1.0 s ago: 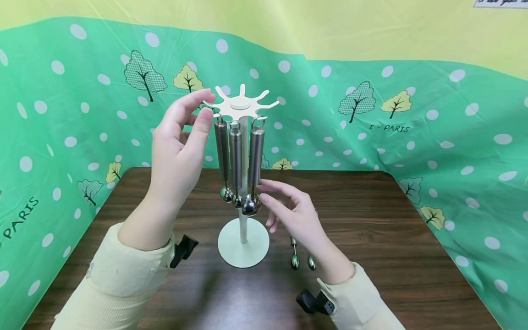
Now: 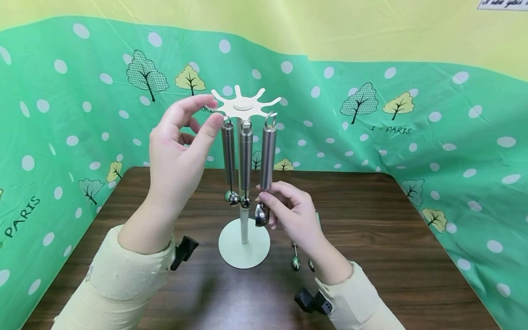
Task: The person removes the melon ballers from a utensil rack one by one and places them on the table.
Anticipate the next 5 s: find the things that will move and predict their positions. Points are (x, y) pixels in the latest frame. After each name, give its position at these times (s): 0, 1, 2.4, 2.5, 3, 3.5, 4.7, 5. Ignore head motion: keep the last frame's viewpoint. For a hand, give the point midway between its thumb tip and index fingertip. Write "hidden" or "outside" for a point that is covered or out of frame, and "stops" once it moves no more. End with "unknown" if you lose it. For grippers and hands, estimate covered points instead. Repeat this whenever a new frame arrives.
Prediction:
large steel melon baller: (267, 170) (293, 172) (337, 193) (338, 195) (343, 203) (347, 212) (342, 228) (341, 230)
left hand: (225, 107) (234, 111) (239, 114) (240, 114) (240, 114) (233, 109) (220, 101) (220, 102)
right hand: (268, 195) (291, 196) (336, 210) (338, 212) (345, 220) (350, 226) (350, 237) (349, 238)

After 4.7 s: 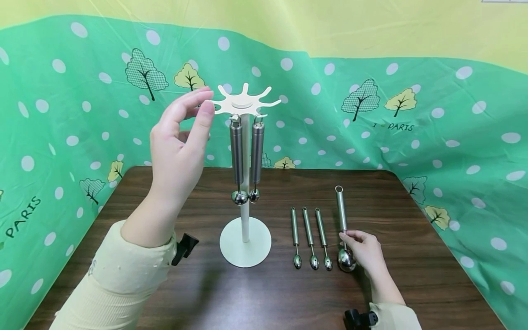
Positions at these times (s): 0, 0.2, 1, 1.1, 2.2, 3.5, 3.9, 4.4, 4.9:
large steel melon baller: (343, 226) (343, 228) (338, 229) (338, 229) (337, 230) (333, 243) stops
left hand: (218, 99) (218, 100) (219, 100) (219, 100) (219, 100) (222, 104) (223, 105) (227, 107) (229, 109)
right hand: (352, 236) (351, 237) (348, 238) (349, 238) (348, 238) (342, 218) (336, 212) (328, 206) (318, 200)

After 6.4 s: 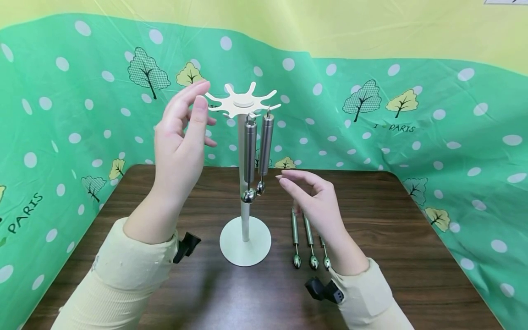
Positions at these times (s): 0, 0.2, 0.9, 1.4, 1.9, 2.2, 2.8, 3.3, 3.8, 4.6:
small steel melon baller: (265, 153) (265, 153) (265, 154) (266, 155) (273, 152) (283, 152) (308, 156) (322, 164) (332, 173) (352, 188)
left hand: (215, 92) (216, 91) (218, 94) (219, 95) (220, 95) (222, 96) (224, 100) (225, 102) stops
right hand: (290, 178) (284, 177) (270, 181) (269, 186) (276, 184) (283, 185) (304, 189) (317, 194) (329, 200) (351, 211)

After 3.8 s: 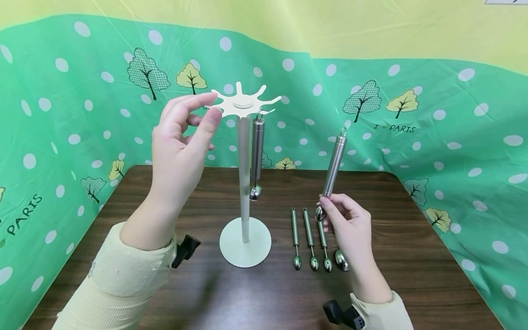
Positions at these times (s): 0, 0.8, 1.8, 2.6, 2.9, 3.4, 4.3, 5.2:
small steel melon baller: (332, 172) (353, 188) (360, 204) (356, 220) (356, 225) (354, 233) (354, 237) (354, 237)
right hand: (330, 200) (352, 212) (363, 224) (366, 235) (367, 240) (368, 246) stops

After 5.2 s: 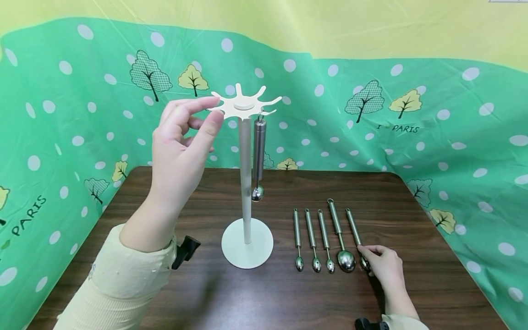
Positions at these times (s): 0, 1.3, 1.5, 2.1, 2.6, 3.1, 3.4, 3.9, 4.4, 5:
right hand: (372, 249) (355, 223) (352, 222) (337, 215) (326, 207) (311, 199) (303, 194) (293, 186) (281, 178) (267, 180)

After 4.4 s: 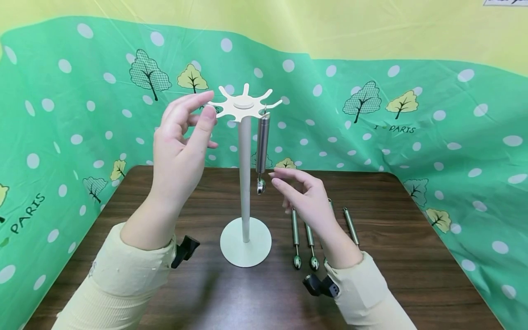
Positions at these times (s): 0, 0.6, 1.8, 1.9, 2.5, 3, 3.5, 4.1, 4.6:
small steel melon baller: (262, 152) (262, 153) (269, 150) (272, 149) (293, 154) (315, 164) (339, 178) (360, 192) (370, 202)
right hand: (282, 176) (268, 178) (272, 180) (273, 180) (289, 183) (310, 191) (333, 203) (355, 215) (371, 224)

